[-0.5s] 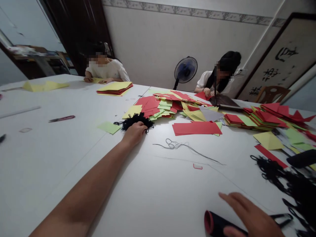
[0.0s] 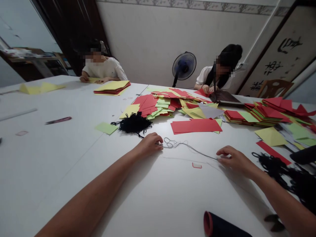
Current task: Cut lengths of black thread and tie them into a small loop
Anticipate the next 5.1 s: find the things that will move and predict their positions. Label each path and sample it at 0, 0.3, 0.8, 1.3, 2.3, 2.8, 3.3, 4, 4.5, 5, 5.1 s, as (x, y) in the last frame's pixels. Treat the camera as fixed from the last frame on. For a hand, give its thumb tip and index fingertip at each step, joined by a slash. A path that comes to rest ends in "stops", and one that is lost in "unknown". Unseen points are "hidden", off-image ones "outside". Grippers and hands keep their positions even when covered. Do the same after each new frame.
thick black cord: (184, 144) (180, 149) (182, 149) (182, 149) (181, 149) (181, 151) (176, 149) (169, 147) (167, 147) (170, 148) (171, 149)
left hand: (161, 148)/(163, 144) (152, 145)/(154, 147) (132, 140)/(134, 142) (132, 141)/(133, 145) (122, 146)/(125, 142) (123, 146)/(123, 148) (151, 139)/(152, 137) (230, 156)/(230, 152) (227, 154)/(228, 156) (228, 155)/(228, 156) (228, 158)/(227, 153)
right hand: (219, 159)/(217, 157) (217, 156)/(219, 159) (225, 153)/(227, 156) (228, 153)/(229, 154) (237, 159)/(232, 156) (232, 155)/(233, 158) (235, 155)/(234, 157) (235, 151)/(236, 154) (237, 154)/(234, 152) (238, 157)/(242, 163) (238, 158)/(241, 164)

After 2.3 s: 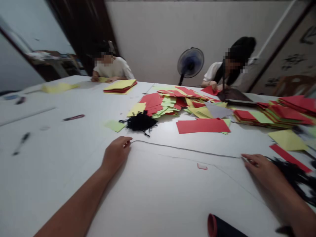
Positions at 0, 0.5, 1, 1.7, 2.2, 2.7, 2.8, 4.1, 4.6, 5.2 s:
thick black cord: (186, 149) (186, 151) (180, 148) (173, 146) (172, 146) (174, 147) (176, 148) (188, 151) (186, 151) (190, 152)
left hand: (128, 143)/(131, 140) (129, 144)/(130, 145) (156, 137)/(157, 136) (238, 158)/(237, 154) (234, 156)/(235, 158) (235, 157)/(235, 158) (235, 160)/(234, 155) (132, 137)/(135, 137) (133, 138)/(136, 142) (133, 138)/(134, 143)
right hand: (245, 161)/(240, 158) (240, 157)/(241, 160) (243, 158)/(242, 160) (243, 154)/(244, 157) (245, 156)/(242, 154) (246, 159)/(250, 166) (247, 161)/(250, 167) unknown

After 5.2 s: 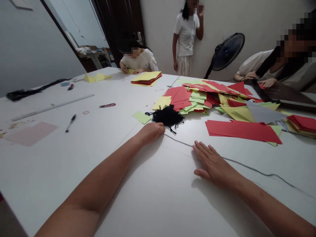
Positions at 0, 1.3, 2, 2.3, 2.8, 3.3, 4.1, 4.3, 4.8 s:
thick black cord: (227, 159) (227, 159) (227, 158) (226, 157) (222, 154) (193, 143) (210, 150) (213, 152) (213, 148)
left hand: (159, 131)/(160, 136) (161, 131)/(160, 136) (157, 131)/(159, 135) (155, 131)/(157, 135) (152, 131)/(154, 134) (160, 130)/(160, 131) stops

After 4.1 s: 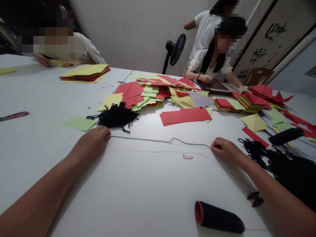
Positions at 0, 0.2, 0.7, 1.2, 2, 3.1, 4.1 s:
left hand: (109, 134)/(108, 138) (109, 134)/(108, 139) (109, 134)/(109, 138) (102, 139)/(105, 130) (209, 183)/(214, 177) (118, 160)/(119, 165) (109, 151)/(109, 154)
right hand: (213, 147)/(214, 150) (219, 146)/(220, 149) (219, 141)/(220, 144) (217, 164)/(218, 162) (214, 177)/(217, 183) (218, 159)/(218, 164) (227, 167)/(225, 161)

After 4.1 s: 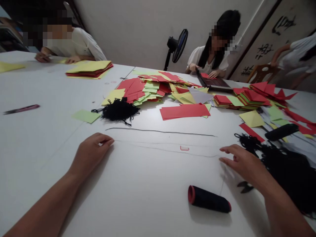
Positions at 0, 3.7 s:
left hand: (112, 141)/(112, 144) (105, 140)/(108, 142)
right hand: (220, 158)/(219, 153) (206, 145)/(204, 137)

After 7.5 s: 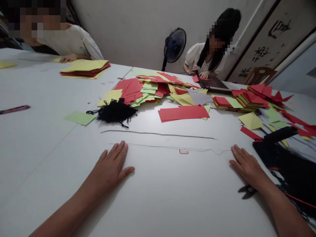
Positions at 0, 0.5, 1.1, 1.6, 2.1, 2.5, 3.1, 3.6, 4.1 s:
thin black thread: (173, 147) (173, 146) (174, 146) (179, 149) (177, 147) (176, 146) stops
black thread snips: (247, 192) (247, 192) (247, 192) (247, 192) (247, 192) (250, 196) (243, 159) (234, 154) (233, 153)

